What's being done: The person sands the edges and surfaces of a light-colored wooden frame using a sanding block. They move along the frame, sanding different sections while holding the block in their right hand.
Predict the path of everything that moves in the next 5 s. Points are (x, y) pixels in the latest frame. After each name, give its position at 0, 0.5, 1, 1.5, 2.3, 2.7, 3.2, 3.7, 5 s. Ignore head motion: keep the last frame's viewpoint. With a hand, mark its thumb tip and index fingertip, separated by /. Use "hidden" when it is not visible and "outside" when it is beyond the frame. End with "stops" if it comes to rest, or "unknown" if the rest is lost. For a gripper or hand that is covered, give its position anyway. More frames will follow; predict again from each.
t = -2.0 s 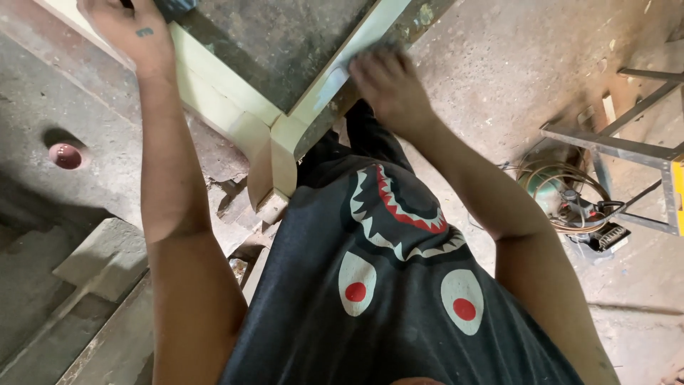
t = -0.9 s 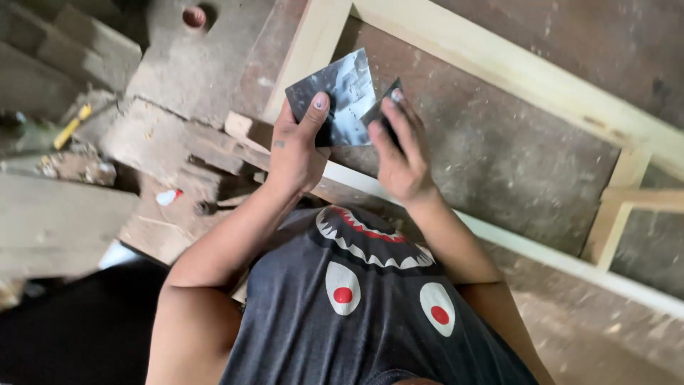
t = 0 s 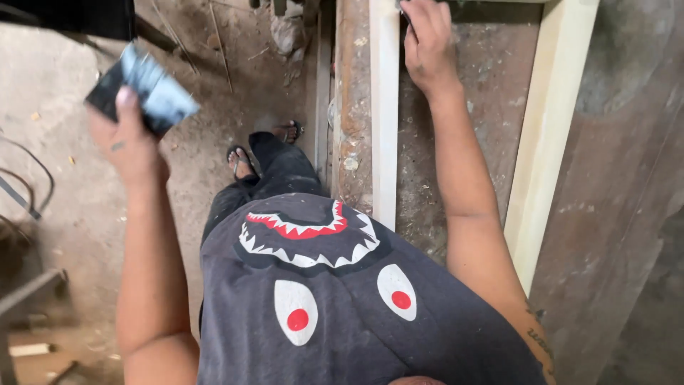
wide putty-smeared metal scraper blade: (142, 92) (159, 275) (140, 242) (138, 239) (140, 226) (134, 221) (140, 209) (150, 216) (139, 204)
smaller dark metal scraper blade: (406, 15) (416, 55) (386, 4) (387, 4) (389, 5) (394, 14) (402, 26) (410, 38) (407, 35)
left hand: (124, 92)/(113, 82) (145, 277)/(135, 279) (129, 245)/(118, 244) (127, 239)/(118, 237) (129, 224)/(121, 221) (121, 217)/(113, 220) (128, 207)/(121, 205) (141, 213)/(133, 212) (127, 202)/(123, 199)
right hand: (417, 24)/(403, 4) (423, 69)/(405, 52) (414, 23)/(383, 8) (427, 15)/outside (422, 26)/(385, 5) (416, 13)/outside (433, 7)/outside (437, 57)/(403, 45) (430, 49)/(398, 32)

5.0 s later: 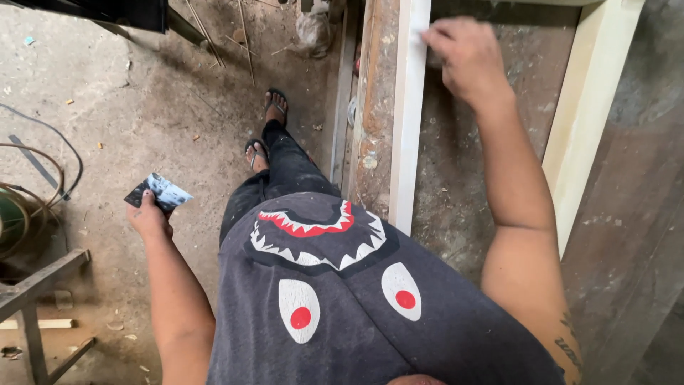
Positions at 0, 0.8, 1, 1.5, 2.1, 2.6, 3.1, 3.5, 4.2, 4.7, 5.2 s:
wide putty-smeared metal scraper blade: (158, 194) (158, 216) (166, 215) (162, 224) (171, 235) (163, 216) (160, 281) (145, 305) (151, 319) (156, 309) (172, 290)
smaller dark metal scraper blade: (432, 43) (423, 46) (421, 123) (434, 111) (418, 83) (434, 127) (426, 119) (417, 177) (442, 208) (411, 177) (421, 207)
left hand: (147, 191)/(143, 188) (146, 212)/(137, 212) (155, 214)/(150, 211) (152, 222)/(147, 220) (160, 235)/(155, 233) (151, 216)/(145, 213) (147, 273)/(140, 274) (135, 308)/(126, 304) (140, 322)/(133, 320) (146, 311)/(139, 307) (163, 293)/(159, 286)
right hand: (454, 58)/(423, 40) (440, 64)/(412, 49) (444, 132)/(411, 119) (433, 120)/(424, 109) (439, 93)/(413, 80) (441, 146)/(415, 134) (447, 137)/(413, 118) (437, 187)/(404, 179) (439, 210)/(434, 208) (425, 193)/(402, 177) (411, 209)/(406, 209)

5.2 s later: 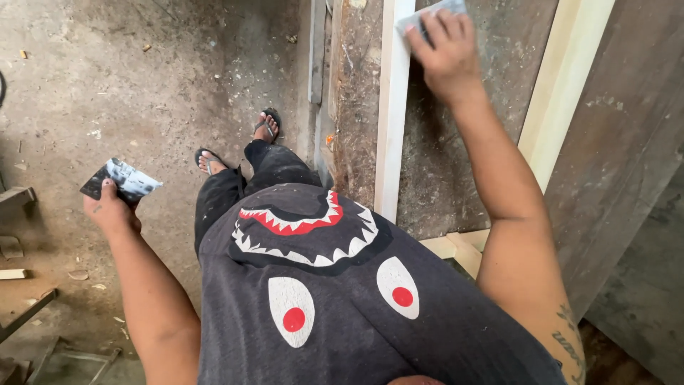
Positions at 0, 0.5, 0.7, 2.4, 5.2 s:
wide putty-smeared metal scraper blade: (121, 181) (131, 226) (123, 216) (134, 208) (157, 267)
smaller dark metal scraper blade: (430, 21) outside (423, 36) (408, 156) (393, 226)
left hand: (108, 182)/(103, 175) (118, 225)/(109, 224) (109, 216)/(100, 214) (121, 206)/(114, 204) (147, 267)/(142, 261)
right hand: (416, 32)/(410, 24) (443, 21)/(412, 3) (426, 53)/(399, 47) (422, 174)/(393, 156) (407, 228)/(387, 216)

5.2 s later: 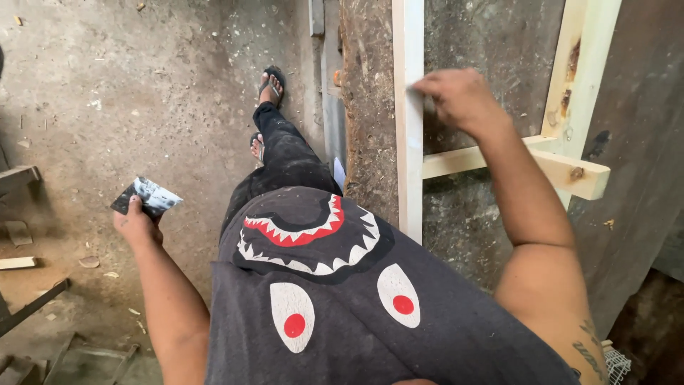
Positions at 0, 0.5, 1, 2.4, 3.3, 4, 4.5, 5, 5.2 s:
wide putty-smeared metal scraper blade: (146, 199) (145, 220) (146, 215) (148, 220) (157, 215) (152, 181) (369, 226) (396, 237) (410, 140)
smaller dark metal scraper blade: (419, 90) (417, 64) (424, 0) hidden (415, 161) (429, 150) (391, 277) (432, 262) (409, 239)
left hand: (134, 196)/(128, 192) (132, 218)/(127, 216) (134, 214)/(125, 213) (137, 220)/(131, 214) (143, 212)/(136, 209) (142, 185)/(135, 171) (368, 225)/(369, 211) (394, 237)/(393, 212) (410, 146)/(405, 121)
right hand: (438, 89)/(410, 75) (424, 80)/(398, 67) (458, 21)/(420, 11) unknown

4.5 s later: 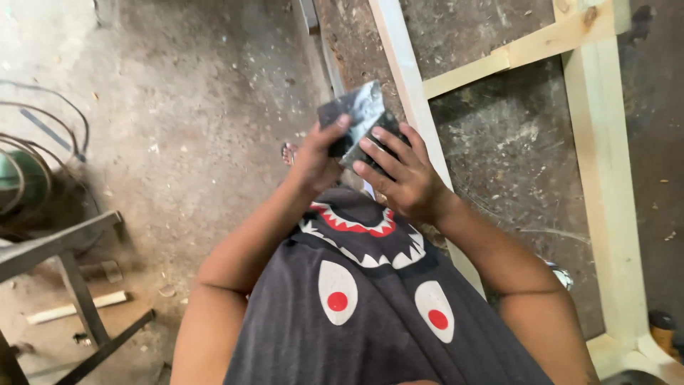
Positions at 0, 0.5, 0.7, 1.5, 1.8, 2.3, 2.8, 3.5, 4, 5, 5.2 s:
wide putty-smeared metal scraper blade: (353, 118) (386, 129) (361, 6) (345, 23) (348, 24) (343, 21) (342, 22) (337, 23) (345, 24) outside outside
smaller dark metal scraper blade: (374, 143) (430, 141) (415, 150) (410, 102) (442, 87) (427, 81) (420, 66) (430, 124) (408, 68) (450, 3) outside
left hand: (347, 112)/(351, 106) (381, 122)/(377, 105) (358, 5)/outside (346, 20)/(344, 24) (346, 20)/(347, 24) (341, 20)/(341, 18) (338, 20)/(340, 21) (338, 19)/(338, 23) (342, 22)/(344, 18) outside outside
right hand: (370, 188)/(351, 166) (424, 152)/(411, 136) (417, 167)/(404, 144) (400, 103)/(409, 89) (428, 103)/(441, 79) (406, 91)/(424, 62) (399, 81)/(416, 60) (413, 133)/(432, 117) (390, 84)/(407, 63) (434, 26)/(445, 3) (418, 16)/outside

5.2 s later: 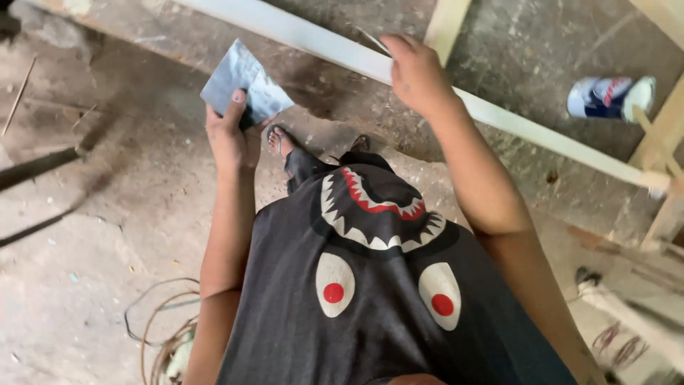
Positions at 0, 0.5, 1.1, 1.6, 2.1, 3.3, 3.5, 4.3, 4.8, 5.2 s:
wide putty-smeared metal scraper blade: (245, 86) (296, 109) (263, 185) outside (207, 239) (144, 222) (145, 223) (135, 219) (141, 230) (130, 219)
smaller dark metal scraper blade: (375, 42) (349, 95) (299, 177) (35, 8) outside outside outside outside outside outside
left hand: (237, 91)/(230, 86) (287, 113)/(282, 98) (258, 191)/(243, 177) outside (194, 237)/(193, 244) (144, 224)/(140, 231) (142, 224)/(136, 229) (131, 220)/(128, 225) (137, 231)/(134, 237) (126, 220)/(125, 225)
right hand: (397, 57)/(377, 37) (377, 115)/(354, 98) (331, 195)/(291, 194) outside outside outside outside outside outside outside

